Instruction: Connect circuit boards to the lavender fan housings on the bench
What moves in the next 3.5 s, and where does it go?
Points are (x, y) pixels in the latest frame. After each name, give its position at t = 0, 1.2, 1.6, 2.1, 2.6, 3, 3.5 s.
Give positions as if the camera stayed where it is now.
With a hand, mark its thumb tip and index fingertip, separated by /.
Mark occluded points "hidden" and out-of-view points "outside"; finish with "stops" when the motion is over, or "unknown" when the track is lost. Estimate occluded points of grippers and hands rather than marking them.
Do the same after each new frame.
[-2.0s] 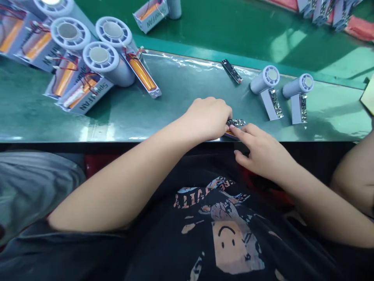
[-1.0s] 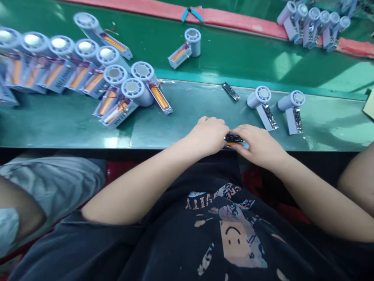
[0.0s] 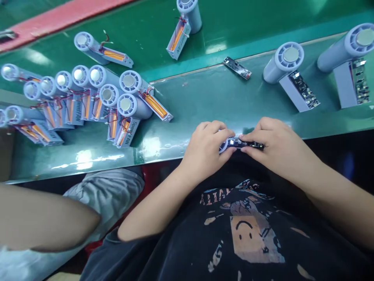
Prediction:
lavender fan housing with circuit board: (234, 144) (262, 103) (277, 86) stops
lavender fan housing with orange battery: (184, 25) (184, 25) (209, 3) (201, 109) (200, 79) stops
lavender fan housing with orange battery: (100, 50) (100, 50) (100, 50) (100, 50) (131, 38) (175, 129) (182, 131)
narrow black circuit board: (237, 68) (237, 68) (237, 68) (237, 68) (237, 68) (239, 67) (241, 55)
left hand: (233, 146)/(234, 137) (219, 118)/(218, 95) (207, 38)/(207, 20) (207, 143)/(201, 121) (169, 42)/(162, 35) (180, 144)/(187, 142) (177, 140)/(192, 127)
right hand: (243, 144)/(237, 140) (273, 122)/(277, 111) (259, 126)/(264, 108) (257, 122)/(262, 110) (259, 122)/(261, 112) (259, 74)/(251, 75) (247, 63)/(234, 26)

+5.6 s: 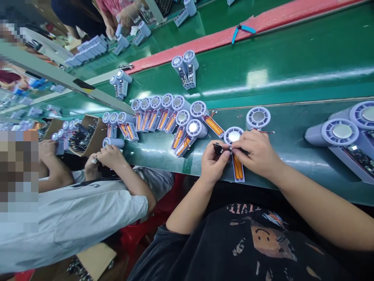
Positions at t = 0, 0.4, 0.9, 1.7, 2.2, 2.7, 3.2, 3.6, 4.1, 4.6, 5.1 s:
narrow black circuit board: hidden (222, 154) (207, 149) (213, 156) (216, 154) (214, 155) (214, 162) (223, 155) (226, 150) (227, 152) (230, 151)
right hand: (234, 146)/(230, 150) (235, 148)/(233, 154) (234, 147)/(233, 153) (235, 148)/(235, 154) (235, 146)/(236, 153) (236, 147)/(234, 144) (250, 146)/(238, 151) (239, 145)/(230, 146) (236, 148)/(230, 147) (236, 149)/(230, 148) (237, 146)/(237, 150)

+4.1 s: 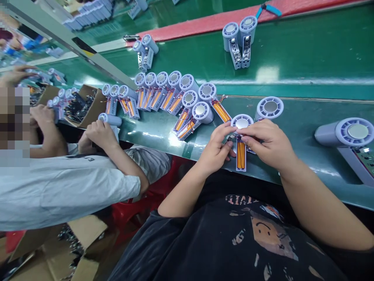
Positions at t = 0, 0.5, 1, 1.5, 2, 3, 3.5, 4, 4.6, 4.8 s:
left hand: (234, 143)/(236, 129) (242, 144)/(239, 138) (237, 139)/(236, 129) (238, 139)/(234, 135) (239, 141)/(234, 137) (237, 146)/(236, 142) (229, 145)/(225, 137) (229, 143)/(229, 137) (235, 145)/(235, 145) (235, 144)/(231, 139)
right hand: (243, 136)/(237, 136) (242, 138)/(236, 137) (244, 135)/(242, 140) (241, 136)/(239, 139) (241, 136)/(240, 139) (239, 137)/(239, 141) (248, 139)/(244, 132) (240, 146)/(237, 150) (236, 143)/(238, 144) (237, 140)/(238, 143)

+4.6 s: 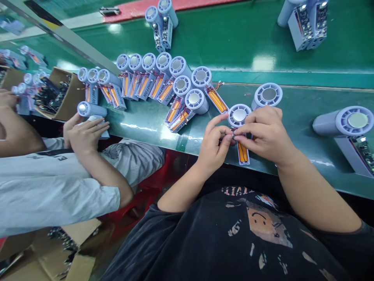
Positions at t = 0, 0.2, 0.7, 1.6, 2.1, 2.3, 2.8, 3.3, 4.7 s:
narrow black circuit board: (231, 137) (230, 135) (230, 133) (230, 140) (222, 158) (239, 156) (252, 167) (252, 164) (251, 159)
left hand: (232, 136)/(232, 137) (232, 136)/(228, 131) (231, 134)/(229, 130) (233, 142)/(232, 140) (219, 153)/(231, 139) (225, 183)/(242, 143) (240, 144)/(242, 144) (237, 144)/(236, 140) (231, 148)/(236, 139)
right hand: (234, 134)/(235, 136) (234, 131)/(235, 135) (238, 130)/(239, 136) (233, 134)/(232, 138) (241, 162)/(245, 157) (232, 162)/(248, 166) (248, 169)/(245, 173) (245, 161)/(246, 162) (241, 154)/(248, 151)

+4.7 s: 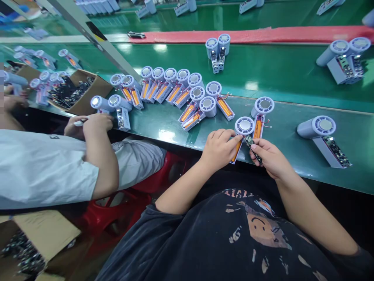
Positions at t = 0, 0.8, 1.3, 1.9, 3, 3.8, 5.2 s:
lavender fan housing with orange battery: (241, 134) (242, 136) (241, 142) (239, 145) (238, 145) (238, 146) (281, 147)
narrow black circuit board: (254, 150) (254, 149) (253, 147) (248, 149) (244, 150) (244, 148) (307, 159)
left hand: (237, 143)/(241, 136) (228, 133)/(242, 124) (235, 141)/(243, 127) (236, 149)/(243, 140) (231, 148)/(239, 133) (235, 150)/(239, 134) (238, 151)/(241, 131)
right hand: (247, 144)/(250, 146) (247, 148)/(245, 145) (254, 149)/(252, 139) (253, 153)/(249, 149) (250, 154)/(247, 149) (250, 150)/(245, 147) (299, 156)/(301, 147)

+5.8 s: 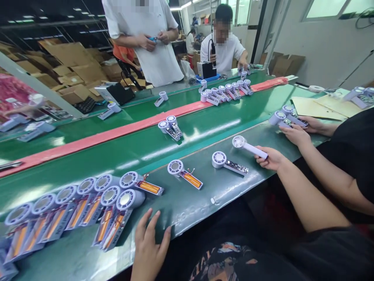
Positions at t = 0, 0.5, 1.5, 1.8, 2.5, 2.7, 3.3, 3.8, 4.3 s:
lavender fan housing with orange battery: (248, 147) (253, 146) (263, 143) (262, 140) (193, 265) (187, 260) (181, 272) (181, 278) outside
narrow black circuit board: hidden hidden hidden hidden (217, 257) (209, 255) (199, 269) outside outside
left hand: (164, 226)/(160, 211) (162, 237)/(166, 223) outside outside outside/(196, 232) (202, 279)/(193, 228) outside/(191, 254) outside/(193, 264) outside/(193, 265)

